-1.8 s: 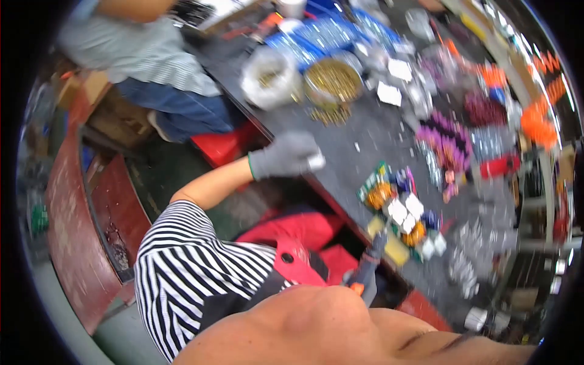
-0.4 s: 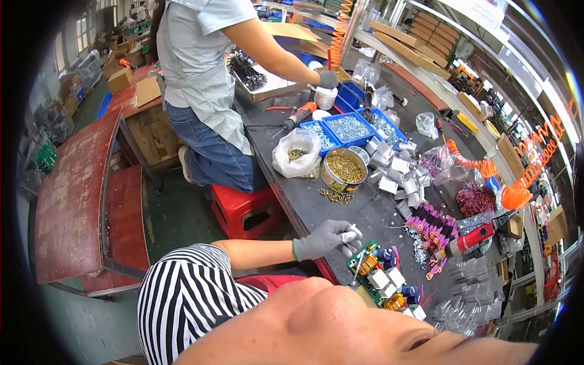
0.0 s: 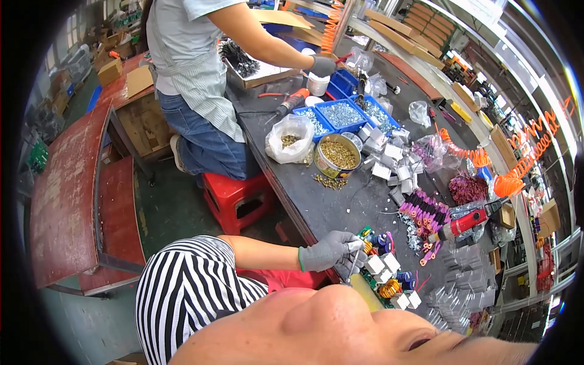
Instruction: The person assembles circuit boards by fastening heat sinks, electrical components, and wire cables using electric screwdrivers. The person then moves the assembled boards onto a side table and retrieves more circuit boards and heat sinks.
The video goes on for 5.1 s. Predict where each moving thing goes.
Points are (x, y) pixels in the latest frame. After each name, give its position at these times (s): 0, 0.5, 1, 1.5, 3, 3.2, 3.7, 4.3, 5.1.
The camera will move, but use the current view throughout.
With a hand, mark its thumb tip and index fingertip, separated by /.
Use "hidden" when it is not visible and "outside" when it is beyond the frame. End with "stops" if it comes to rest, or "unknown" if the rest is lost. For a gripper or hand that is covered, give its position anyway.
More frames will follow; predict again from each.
grey and orange electric screwdriver: hidden hidden hidden hidden outside outside outside (345, 363) (345, 360)
aluminium heat sink: hidden hidden hidden hidden hidden (437, 299) (419, 307) hidden hidden
green circuit board with copper coil: (400, 292) (400, 292) (400, 292) (400, 292) (400, 292) (400, 292) (400, 292) (394, 306) hidden
left hand: (360, 245)/(363, 248) (367, 252)/(367, 255) (368, 252)/(371, 257) (364, 244)/(368, 248) (425, 313)/(432, 305) (446, 302)/(451, 302) (412, 310)/(424, 302) (404, 311)/(412, 311) (398, 319)/(415, 312)
right hand: (331, 283)/(350, 264) (331, 281)/(352, 261) (336, 275)/(360, 258) (343, 260)/(368, 244) outside outside/(350, 364) outside/(347, 360) outside/(345, 358) outside/(342, 355)

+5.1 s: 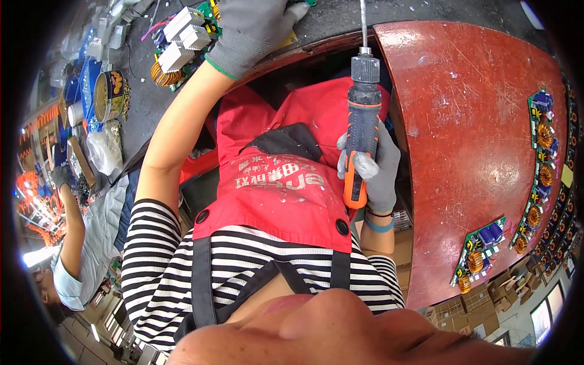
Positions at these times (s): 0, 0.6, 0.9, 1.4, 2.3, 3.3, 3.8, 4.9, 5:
grey and orange electric screwdriver: (362, 126) (349, 118) (345, 116) (342, 115) (346, 116) (381, 114) outside outside outside
left hand: (312, 1)/outside outside outside outside outside (295, 13)/outside (123, 113)/(117, 118) (120, 102)/(117, 95) (160, 89)/(157, 84)
right hand: (356, 153)/(355, 119) (344, 156)/(343, 104) (341, 153)/(340, 100) (334, 151)/(334, 105) (342, 149)/(337, 107) (384, 151)/(358, 106) outside (155, 78)/(129, 58) (173, 79)/(149, 58)

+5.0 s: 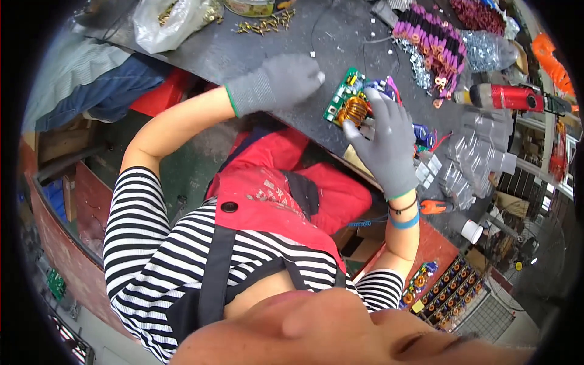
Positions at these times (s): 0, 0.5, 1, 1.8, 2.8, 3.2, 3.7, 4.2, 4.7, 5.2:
green circuit board with copper coil: (421, 157) (421, 157) (421, 157) (421, 157) (413, 152) (408, 156) (401, 156) (400, 156) (408, 158) (408, 158)
left hand: (310, 83)/(313, 75) (299, 98)/(322, 92) (310, 86)/(326, 72) (307, 85)/(322, 72) (368, 146)/(371, 140) (356, 155)/(370, 152) (359, 157)/(369, 142) (360, 156)/(370, 142) (363, 163)/(372, 149) (408, 16)/(403, 5)
right hand: (350, 125)/(369, 91) (340, 109)/(354, 86) (334, 104)/(340, 77) (332, 100)/(336, 76) (393, 156)/(406, 137) (386, 158)/(398, 141) (380, 158)/(388, 140) (379, 159)/(388, 140) (376, 165)/(388, 142) (419, 192)/(433, 191)

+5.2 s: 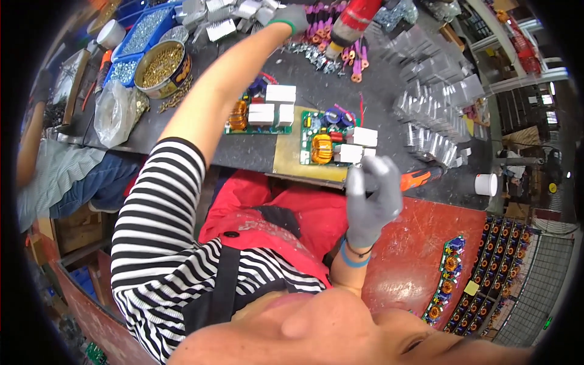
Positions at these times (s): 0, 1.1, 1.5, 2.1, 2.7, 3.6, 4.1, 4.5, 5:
black cable with pink ends: hidden (201, 54) (236, 58) (204, 113) (187, 118) (203, 123) stops
black cable with pink ends: hidden (254, 99) (254, 99) (248, 178) (271, 154) stops
red pneumatic screwdriver: (356, 18) (356, 18) (356, 18) (356, 18) (356, 18) (356, 18) (360, 37) (277, 81) (272, 94)
left hand: (304, 21)/(296, 14) (210, 66)/(209, 68) (256, 72)/(249, 79) (202, 136)/(224, 125) (188, 122)/(194, 105) (204, 125)/(223, 115) (101, 84)/(102, 73) (110, 86)/(111, 88) (117, 107)/(123, 91)
right hand: (356, 170)/(368, 160) (296, 121)/(303, 102) (271, 140)/(270, 125) (258, 180)/(254, 164) (276, 164)/(280, 147) (405, 11)/(411, 12) outside (291, 65)/(293, 25) (281, 76)/(284, 36)

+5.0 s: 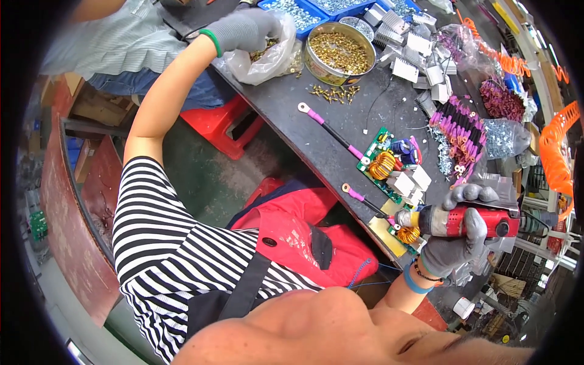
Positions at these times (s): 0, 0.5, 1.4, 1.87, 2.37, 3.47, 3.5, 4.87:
black cable with pink ends: (335, 134) (335, 134) (335, 134) (335, 134) (335, 134) (343, 132) stops
red pneumatic screwdriver: (463, 222) (455, 222) (453, 204) (455, 212) (456, 212) (432, 151) (431, 151) (451, 190)
small brass screw: hidden hidden (340, 164) (357, 198) (375, 203) (374, 167) stops
left hand: (254, 39)/(269, 29) (271, 56)/(280, 49) (335, 159)/(345, 154) (354, 194)/(365, 195) (362, 189)/(366, 188) (354, 154)/(360, 152) (354, 154)/(360, 152) (364, 171)/(374, 163)
right hand: (472, 215)/(484, 184) (465, 218)/(478, 186) (469, 193)/(468, 174) (454, 201)/(474, 179) (467, 207)/(482, 182) (430, 133)/(443, 128) (426, 131)/(441, 127) (467, 175)/(476, 163)

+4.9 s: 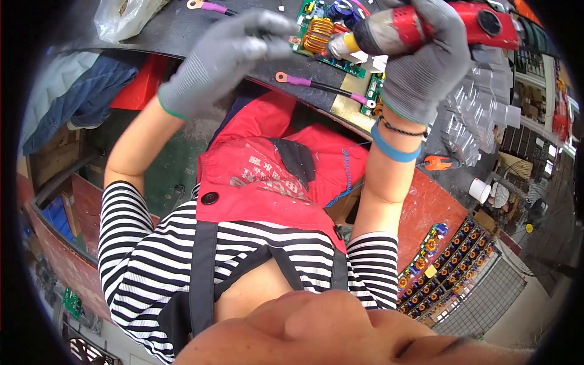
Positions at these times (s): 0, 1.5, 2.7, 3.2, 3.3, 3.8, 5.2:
black cable with pink ends: (329, 89) (329, 89) (329, 89) (315, 83) (317, 75) (310, 79) (310, 79)
red pneumatic screwdriver: (420, 27) (442, 129) (438, 113) (459, 111) (456, 109) (448, 103) (423, 100)
small brass screw: hidden (334, 129) (361, 150) (396, 121) (395, 118) (389, 110) (373, 107)
left hand: (280, 45)/(295, 33) (328, 127)/(349, 104) (340, 106)/(366, 120) (334, 94)/(345, 81) (333, 90)/(343, 80) (335, 91)/(346, 84) (324, 96)/(339, 85)
right hand: (437, 0)/outside (418, 124)/(437, 105) (462, 105)/(464, 77) (484, 103)/(496, 97) (482, 100)/(495, 97) (472, 92)/(488, 87) (414, 76)/(448, 80)

